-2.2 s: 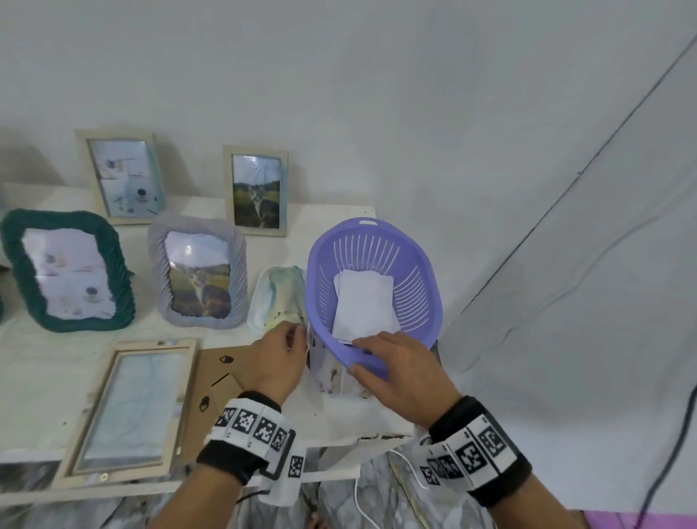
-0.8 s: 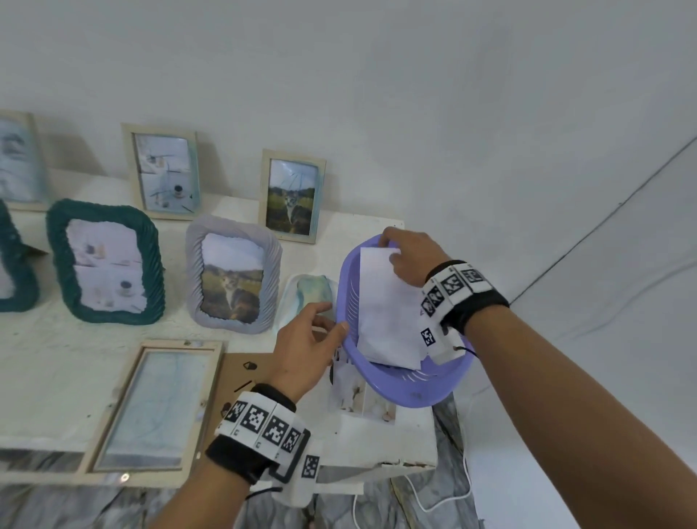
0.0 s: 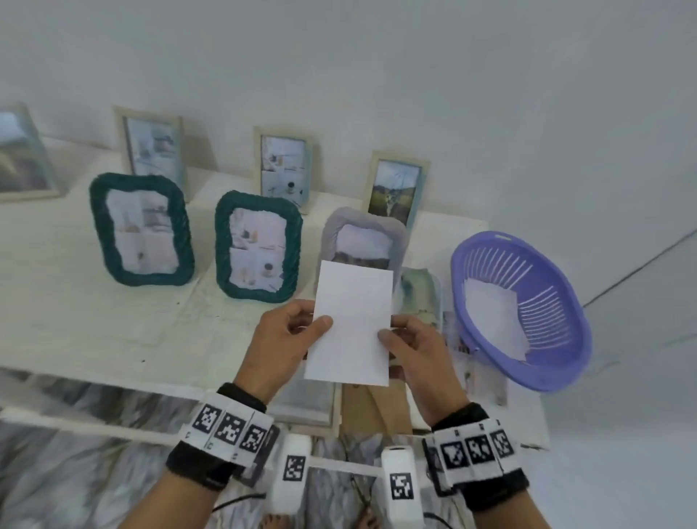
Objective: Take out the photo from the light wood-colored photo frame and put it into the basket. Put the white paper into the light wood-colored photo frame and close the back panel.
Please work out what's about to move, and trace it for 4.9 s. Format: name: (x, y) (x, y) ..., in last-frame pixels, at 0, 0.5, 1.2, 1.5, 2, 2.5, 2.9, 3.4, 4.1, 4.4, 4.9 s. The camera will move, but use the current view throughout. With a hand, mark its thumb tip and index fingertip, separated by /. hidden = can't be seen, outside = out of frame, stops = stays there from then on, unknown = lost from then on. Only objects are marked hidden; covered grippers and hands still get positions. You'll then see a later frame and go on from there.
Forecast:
white paper with printed photo: (351, 323) (271, 375) (237, 374) (237, 374) (237, 374) hidden hidden hidden hidden hidden hidden
brown back panel with stand: (376, 409) (376, 409) (352, 368) (363, 383) (314, 373) (294, 372) stops
left hand: (323, 319)/(326, 311) (252, 378)/(262, 352) (260, 374)/(274, 345) (260, 375)/(274, 346) (258, 375)/(273, 346) (260, 374)/(274, 347) (259, 375)/(275, 348) (259, 375)/(273, 345) (260, 376)/(278, 364) stops
right hand: (383, 331)/(378, 327) (328, 372)/(329, 369) (339, 375)/(352, 362) (370, 391)/(391, 378) (314, 379)/(344, 369) (299, 376)/(315, 375) (345, 383)/(335, 368) (328, 375)/(337, 371) (329, 372)/(340, 371) (334, 336)/(330, 314) (337, 345)/(328, 326)

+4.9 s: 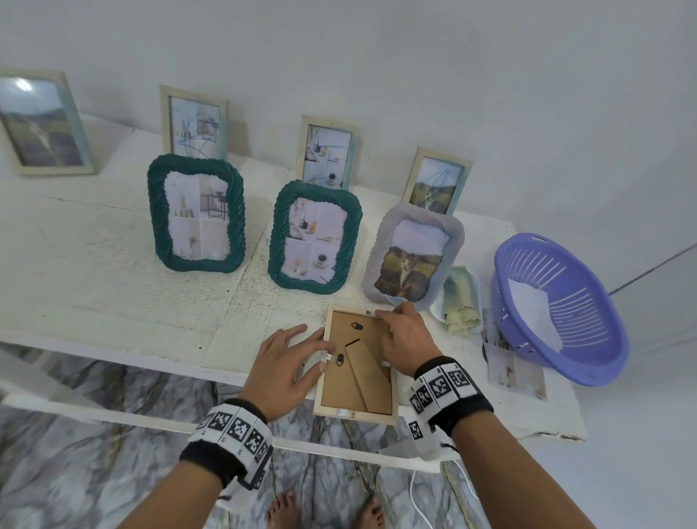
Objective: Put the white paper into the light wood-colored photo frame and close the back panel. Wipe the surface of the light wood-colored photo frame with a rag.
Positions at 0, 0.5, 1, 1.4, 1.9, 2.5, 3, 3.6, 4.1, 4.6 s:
white paper with printed photo: hidden hidden hidden hidden hidden hidden (390, 367) (345, 361) (347, 356) (359, 359)
light wood photo frame: (358, 364) (358, 364) (358, 364) (358, 364) (358, 364) (404, 359) (382, 367) (340, 361) (343, 359) (357, 361)
pale green rag: (460, 300) (460, 300) (460, 300) (460, 300) (460, 300) (460, 300) (460, 300) (456, 281) (456, 304) (382, 353)
left hand: (324, 364)/(336, 349) (325, 364)/(335, 348) (324, 366)/(335, 348) (325, 364)/(334, 347) (324, 363)/(328, 331) (364, 333)/(382, 313) (348, 331)/(352, 311) (306, 329)/(313, 300) (309, 322)/(317, 294) (335, 325)/(339, 289)
right hand: (389, 337)/(377, 318) (391, 333)/(372, 323) (370, 348)/(374, 315) (337, 407)/(368, 341) (377, 384)/(376, 357) (413, 349)/(415, 331) (424, 368)/(411, 354) (461, 297)/(460, 281) (459, 314)/(463, 285) (373, 337)/(381, 320)

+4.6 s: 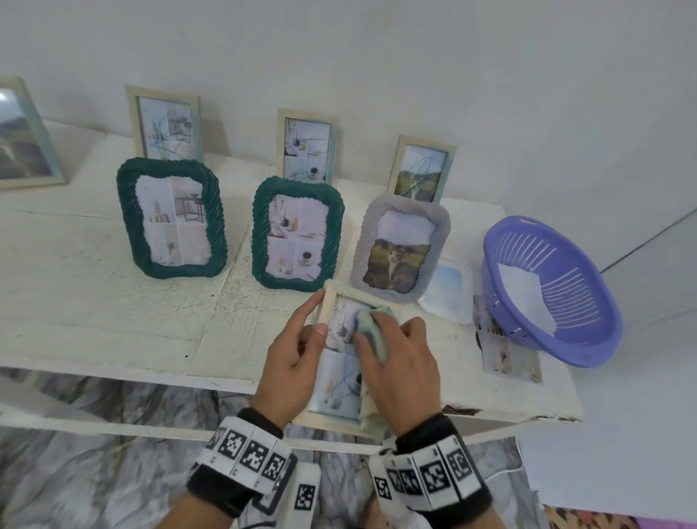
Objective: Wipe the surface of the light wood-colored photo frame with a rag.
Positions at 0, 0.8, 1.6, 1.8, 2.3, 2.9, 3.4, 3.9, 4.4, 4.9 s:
white paper with printed photo: (341, 360) (333, 349) (332, 338) (332, 330) (330, 331) (324, 318) (322, 316) stops
light wood photo frame: (345, 360) (339, 348) (335, 347) (333, 343) (330, 335) (325, 322) (323, 318) stops
pale green rag: (371, 349) (348, 324) (337, 341) (327, 351) (324, 372) (330, 345) (333, 371) (334, 369) (319, 377) (318, 379)
left hand: (321, 324)/(323, 287) (304, 318)/(303, 279) (300, 312)/(298, 273) (297, 307)/(296, 271) (294, 300)/(290, 265) (284, 291)/(279, 257) (281, 289)/(272, 254) (277, 287)/(266, 250) (269, 290)/(259, 255) (272, 293)/(262, 259)
right hand: (361, 333)/(369, 315) (349, 329)/(348, 311) (349, 356)/(335, 334) (336, 370)/(321, 349) (338, 383)/(322, 362) (335, 365)/(324, 349) (332, 359)/(327, 341) (338, 350)/(332, 338) (333, 381)/(312, 363) (332, 377)/(315, 367)

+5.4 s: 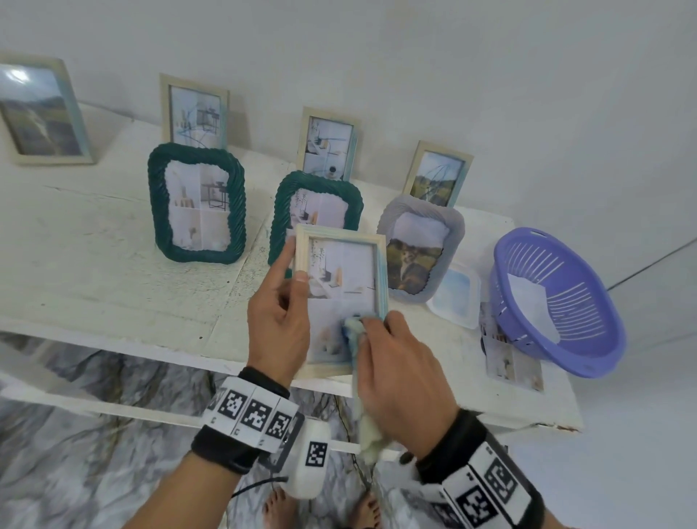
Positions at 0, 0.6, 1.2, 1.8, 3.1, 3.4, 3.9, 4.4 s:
white paper with printed photo: (340, 300) (346, 319) (343, 316) (345, 310) hidden (376, 333) (341, 321) (144, 263)
light wood photo frame: (340, 301) (351, 320) (343, 316) (345, 310) (354, 329) (376, 333) (341, 321) (144, 263)
pale green rag: (357, 360) (374, 345) (468, 280) (451, 283) (453, 294) stops
left hand: (297, 272)/(288, 236) (311, 290)/(305, 256) (302, 286)/(300, 255) (305, 280)/(305, 250) (373, 295)/(367, 290) (324, 269)/(360, 288) (280, 244)/(337, 287) (35, 184)/(124, 218)
right hand: (356, 340)/(356, 339) (383, 298)/(373, 282) (484, 276)/(475, 261) (456, 287)/(453, 283) (385, 332)/(373, 321) (439, 311)/(388, 317) (393, 290)/(356, 301) (200, 246)/(186, 236)

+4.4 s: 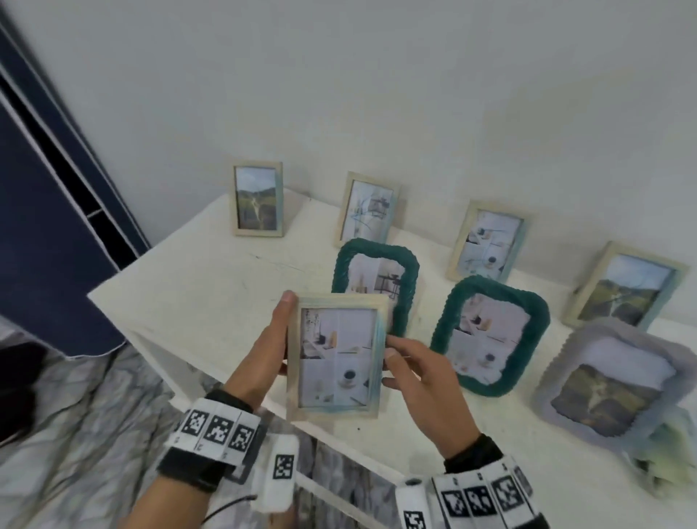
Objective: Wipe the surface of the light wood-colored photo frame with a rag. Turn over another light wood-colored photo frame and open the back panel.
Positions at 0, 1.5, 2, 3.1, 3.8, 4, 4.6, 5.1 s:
white paper with printed photo: (337, 358) (261, 278) stops
light wood photo frame: (337, 358) (261, 278) stops
light wood photo frame: (257, 199) (257, 199) (256, 197) (368, 308) (468, 477) (477, 484) (474, 477) (482, 484)
brown back panel with stand: hidden hidden hidden hidden hidden (504, 490) (477, 479) (482, 484)
left hand: (284, 289)/(326, 312) (214, 179)/(219, 185) (230, 178)/(233, 165) (332, 270)/(340, 232) (522, 463)/(467, 361) (517, 447)/(481, 381) (434, 430)/(435, 417) (436, 444)/(434, 421)
right hand: (386, 350)/(374, 337) (268, 155)/(275, 158) (261, 162)/(277, 162) (395, 299)/(421, 252) (523, 453)/(495, 432) (503, 475)/(480, 463) (512, 491)/(515, 478) (520, 500)/(505, 493)

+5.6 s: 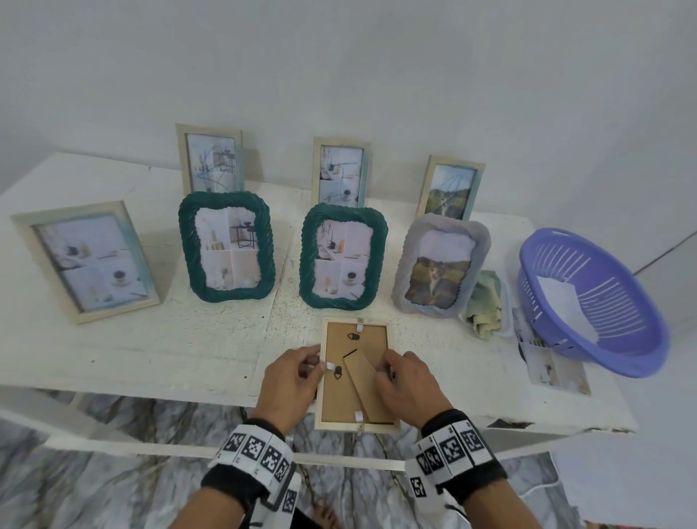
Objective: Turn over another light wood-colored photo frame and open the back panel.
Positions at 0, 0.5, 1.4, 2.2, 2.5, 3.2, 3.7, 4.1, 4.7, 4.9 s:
brown back panel with stand: (357, 374) (357, 374) (357, 374) (357, 374) (357, 374) (357, 374) (357, 374) (357, 374) (352, 372) (362, 359)
right hand: (379, 371)/(382, 374) (379, 372)/(389, 364) (389, 386)/(391, 356) (361, 328)/(374, 321) (369, 320)/(379, 323) (350, 440)/(370, 438) (352, 436)/(363, 433) (366, 444)/(357, 428) (351, 393)/(377, 378) (358, 379)/(380, 364)

